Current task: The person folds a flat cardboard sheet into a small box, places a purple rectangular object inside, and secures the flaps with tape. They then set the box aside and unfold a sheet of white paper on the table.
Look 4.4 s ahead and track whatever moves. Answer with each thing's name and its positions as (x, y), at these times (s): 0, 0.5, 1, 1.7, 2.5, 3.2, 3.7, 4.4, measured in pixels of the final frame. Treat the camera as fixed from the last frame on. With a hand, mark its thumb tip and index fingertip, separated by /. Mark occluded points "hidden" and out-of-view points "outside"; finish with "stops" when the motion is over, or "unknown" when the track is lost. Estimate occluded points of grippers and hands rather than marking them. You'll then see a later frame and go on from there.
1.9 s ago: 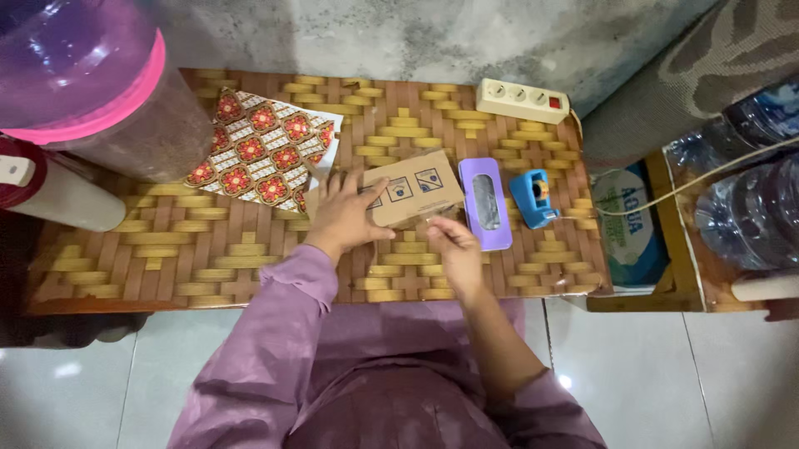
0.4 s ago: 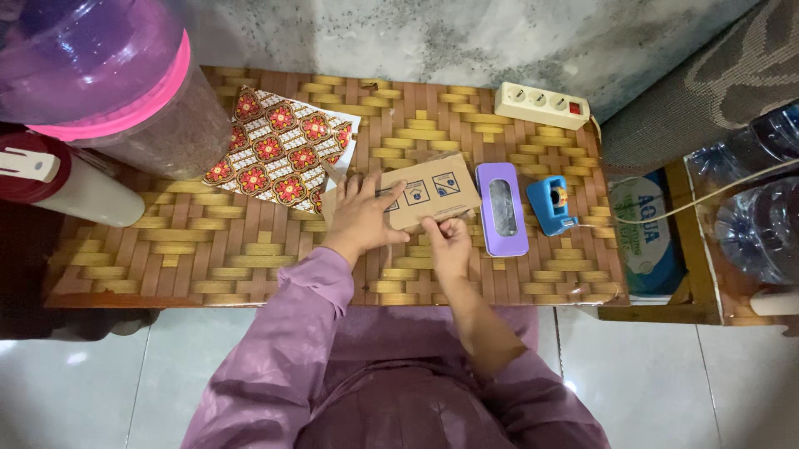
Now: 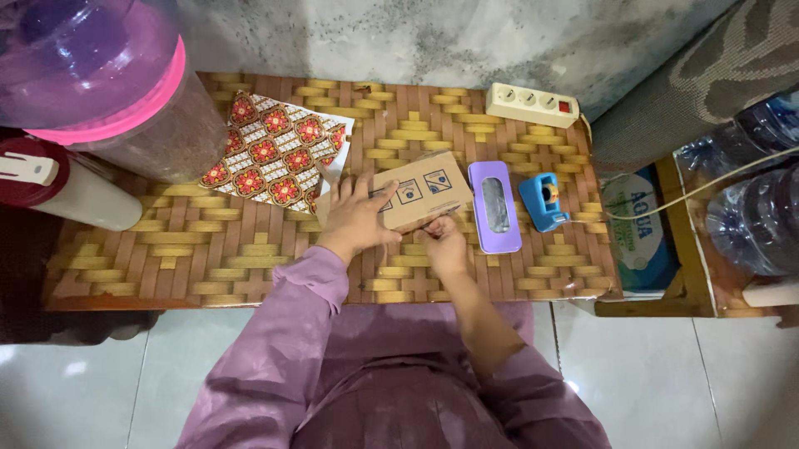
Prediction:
brown cardboard box: (409, 195) (395, 204) (403, 199) (394, 190) (402, 209) (407, 218) (401, 218) (405, 233)
left hand: (397, 244)/(396, 182) (322, 216)/(303, 193) (365, 248)/(356, 233) (382, 241)/(375, 218) (370, 192)/(379, 175) (398, 248)/(403, 209) (398, 261)/(393, 211) (408, 276)/(392, 191)
right hand: (419, 235)/(430, 232) (435, 243)/(447, 234) (424, 222)/(452, 193) (437, 220)/(439, 199) (420, 289)/(415, 219) (421, 260)/(428, 222) (417, 240)/(433, 215) (413, 241)/(416, 192)

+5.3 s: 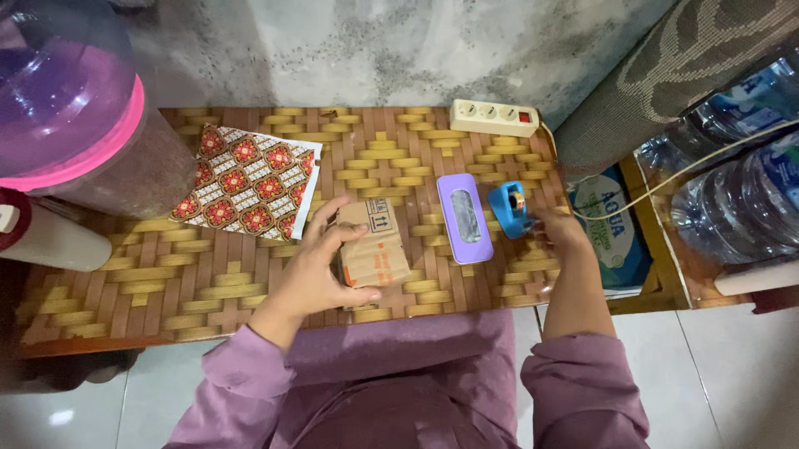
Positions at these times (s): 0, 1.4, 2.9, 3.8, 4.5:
brown cardboard box: (371, 243) (371, 243) (340, 233) (370, 249) (380, 227)
left hand: (374, 297)/(362, 231) (374, 294)/(360, 228) (383, 290)/(361, 254) (294, 218)/(342, 211) (370, 250)/(348, 217)
right hand: (537, 209)/(529, 215) (522, 231)/(519, 229) (382, 250)/(408, 236) (415, 288)/(422, 228) (389, 246)/(414, 204)

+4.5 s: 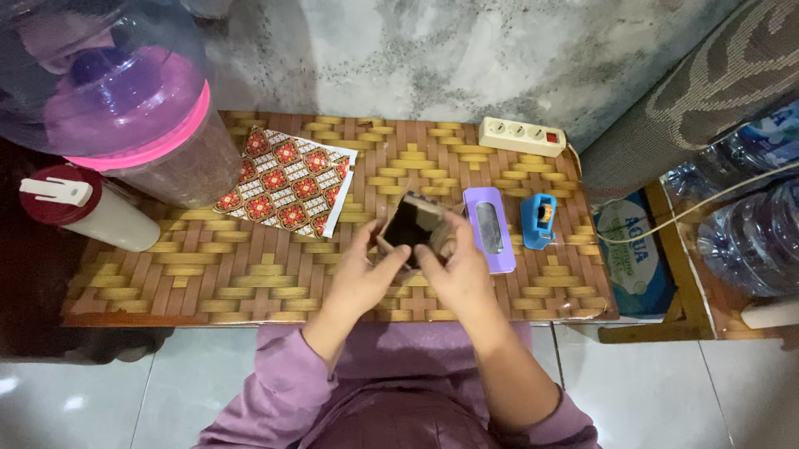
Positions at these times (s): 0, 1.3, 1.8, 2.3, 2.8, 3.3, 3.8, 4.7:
brown cardboard box: (413, 231) (419, 227) (428, 232) (431, 231) (424, 244) (424, 239) (428, 239) (427, 230)
purple rectangular case with clear window: (489, 228) (489, 228) (489, 222) (507, 226) (471, 220) (416, 213) (407, 216) (417, 215)
left hand: (402, 251)/(382, 220) (420, 265)/(420, 240) (416, 284)/(430, 261) (417, 284)/(431, 261) (411, 284)/(428, 259) (410, 284)/(427, 260) (410, 283)/(428, 261) (415, 275)/(381, 223)
right hand: (421, 249)/(446, 211) (466, 214)/(466, 215) (494, 209)/(496, 205) (497, 251)/(523, 225) (532, 261)/(501, 204) (446, 225)/(412, 214) (436, 238)/(406, 226) (424, 216)/(421, 190)

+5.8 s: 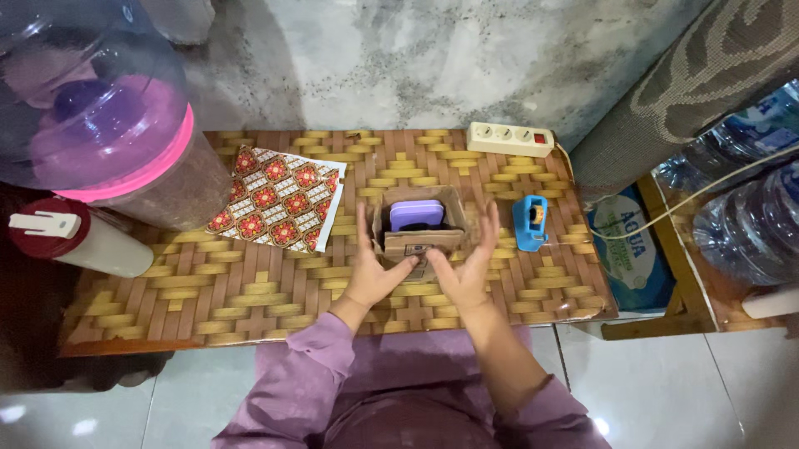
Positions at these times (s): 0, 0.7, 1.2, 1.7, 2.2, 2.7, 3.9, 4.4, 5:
left hand: (415, 258)/(358, 203) (411, 261)/(369, 218) (411, 259)/(384, 213) (402, 232)/(398, 224) (403, 227)/(397, 226) (416, 240)/(411, 222) (415, 247)/(405, 226) (417, 245)/(408, 224) (417, 242)/(410, 230)
right hand: (432, 249)/(480, 213) (412, 244)/(414, 226) (417, 233)/(419, 222) (418, 229)/(425, 230) (412, 224)/(426, 224) (417, 219)/(429, 219) (436, 268)/(445, 256) (448, 234)/(458, 211) (447, 231)/(452, 213)

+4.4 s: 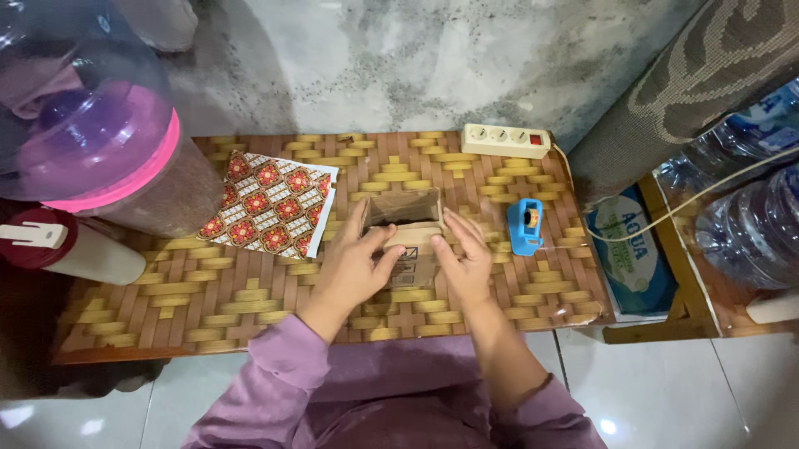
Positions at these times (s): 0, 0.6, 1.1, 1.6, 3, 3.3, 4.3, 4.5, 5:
brown cardboard box: (404, 236) (413, 236) (402, 229) (393, 227) (392, 235) (386, 235) (381, 225) stops
left hand: (401, 250)/(392, 229) (401, 247)/(395, 235) (414, 263)/(416, 232) (409, 255)/(411, 234) (380, 252)/(395, 231) (405, 276)/(400, 240) (412, 268)/(405, 245) stops
right hand: (435, 239)/(444, 215) (434, 235)/(439, 217) (459, 226)/(438, 223) (429, 232)/(425, 229) (431, 256)/(412, 236) (422, 258)/(413, 246) (415, 249)/(409, 241) (423, 256)/(411, 241) (432, 254)/(419, 252)

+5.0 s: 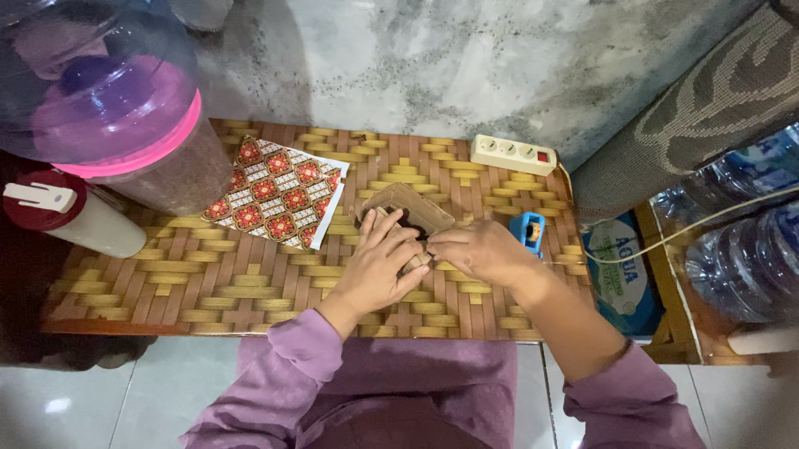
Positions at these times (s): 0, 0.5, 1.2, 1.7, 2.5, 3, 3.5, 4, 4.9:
brown cardboard box: (403, 224) (405, 223) (398, 228) (387, 229) (375, 221) stops
left hand: (426, 269)/(419, 251) (427, 269)/(422, 243) (419, 269)/(417, 247) (359, 251)/(366, 235) (355, 235)/(349, 213) (356, 239)/(342, 203) (369, 241)/(340, 199) (365, 233)/(356, 192) (380, 228)/(358, 177)
right hand: (447, 257)/(436, 253) (437, 232)/(442, 209) (421, 257)/(417, 225) (416, 277)/(419, 232) (380, 234)/(384, 235) (365, 226)/(373, 219) (390, 232)/(374, 206) (391, 233)/(375, 207) (385, 225)/(367, 199)

